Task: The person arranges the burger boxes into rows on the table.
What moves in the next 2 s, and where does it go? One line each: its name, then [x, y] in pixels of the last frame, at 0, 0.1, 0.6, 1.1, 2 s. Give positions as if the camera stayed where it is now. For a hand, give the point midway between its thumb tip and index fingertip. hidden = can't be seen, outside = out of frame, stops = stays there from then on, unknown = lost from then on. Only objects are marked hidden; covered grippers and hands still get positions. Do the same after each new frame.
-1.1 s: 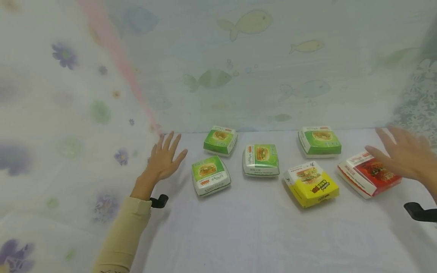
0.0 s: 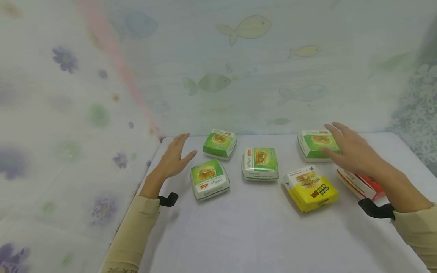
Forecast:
left hand: [191, 142] [192, 142] [196, 139] [198, 137] [201, 136]
right hand: [319, 137] [313, 136] [284, 133] [260, 131] [236, 132]

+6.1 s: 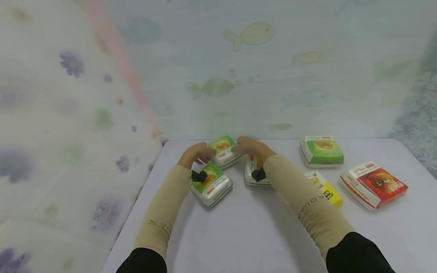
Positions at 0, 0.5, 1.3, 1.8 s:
left hand: [211, 153] [214, 147] [203, 148] [193, 163]
right hand: [233, 147] [233, 150] [234, 149] [230, 161]

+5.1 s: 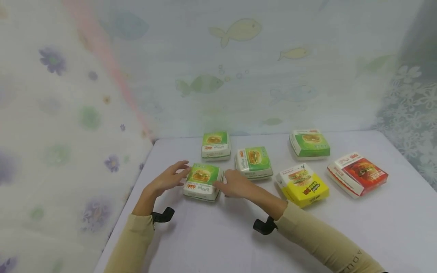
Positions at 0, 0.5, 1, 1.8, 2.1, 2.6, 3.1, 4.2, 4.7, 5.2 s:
green and white burger box: [254, 163] [254, 163] [254, 163] [253, 163] [255, 163] [253, 161] [252, 160] [253, 157] [255, 151] [257, 142]
left hand: [189, 166] [197, 158] [226, 146] [248, 147] [248, 151] [241, 153] [240, 159] [241, 156] [242, 150] [245, 141]
right hand: [218, 184] [244, 179] [254, 186] [256, 174] [255, 171] unknown

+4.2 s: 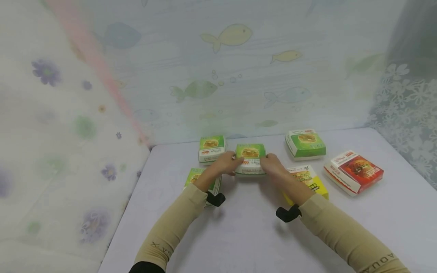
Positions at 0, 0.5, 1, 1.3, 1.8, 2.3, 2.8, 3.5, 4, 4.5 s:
green and white burger box: [251, 159] [252, 153] [254, 143] [255, 141] [255, 140] [256, 141] [257, 144] stops
yellow and white burger box: [308, 183] [308, 183] [308, 183] [308, 183] [308, 183] [308, 183] [308, 183] [308, 183] [308, 183] [312, 193]
left hand: [239, 159] [239, 152] [242, 143] [242, 140] [242, 140] [243, 141] [244, 144] [240, 139] [249, 148] [277, 177]
right hand: [261, 159] [261, 151] [262, 143] [263, 140] [258, 147] [261, 148] [265, 149] [270, 147] [285, 151] [298, 165]

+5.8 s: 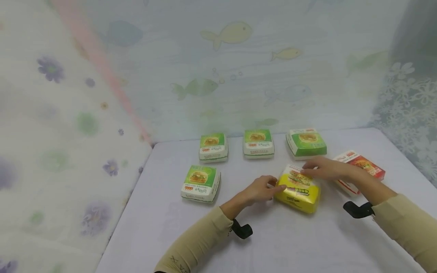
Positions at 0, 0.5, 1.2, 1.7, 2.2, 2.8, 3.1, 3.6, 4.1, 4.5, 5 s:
yellow and white burger box: [298, 189] [297, 190] [295, 191] [294, 192] [292, 193] [291, 192] [290, 192] [290, 191] [288, 191] [284, 189] [270, 185]
left hand: [279, 184] [276, 179] [277, 178] [274, 183] [274, 179] [271, 183] [268, 179] [268, 183] [268, 182] [265, 180] [252, 176]
right hand: [299, 172] [301, 173] [296, 175] [288, 174] [294, 177] [291, 182] [293, 183] [297, 184] [299, 191] [293, 187] [280, 182]

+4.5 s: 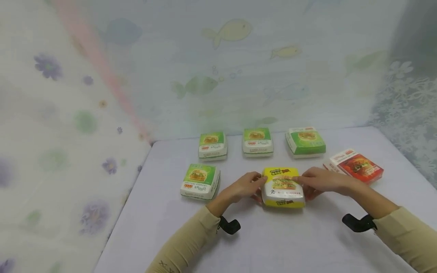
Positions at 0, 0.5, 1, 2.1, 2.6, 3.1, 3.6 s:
yellow and white burger box: [283, 187] [269, 183] [260, 184] stops
left hand: [264, 179] [252, 174] [243, 175] [238, 170] [247, 157] [269, 148] unknown
right hand: [292, 185] [279, 181] [269, 181] [282, 181] [303, 165] [319, 146] unknown

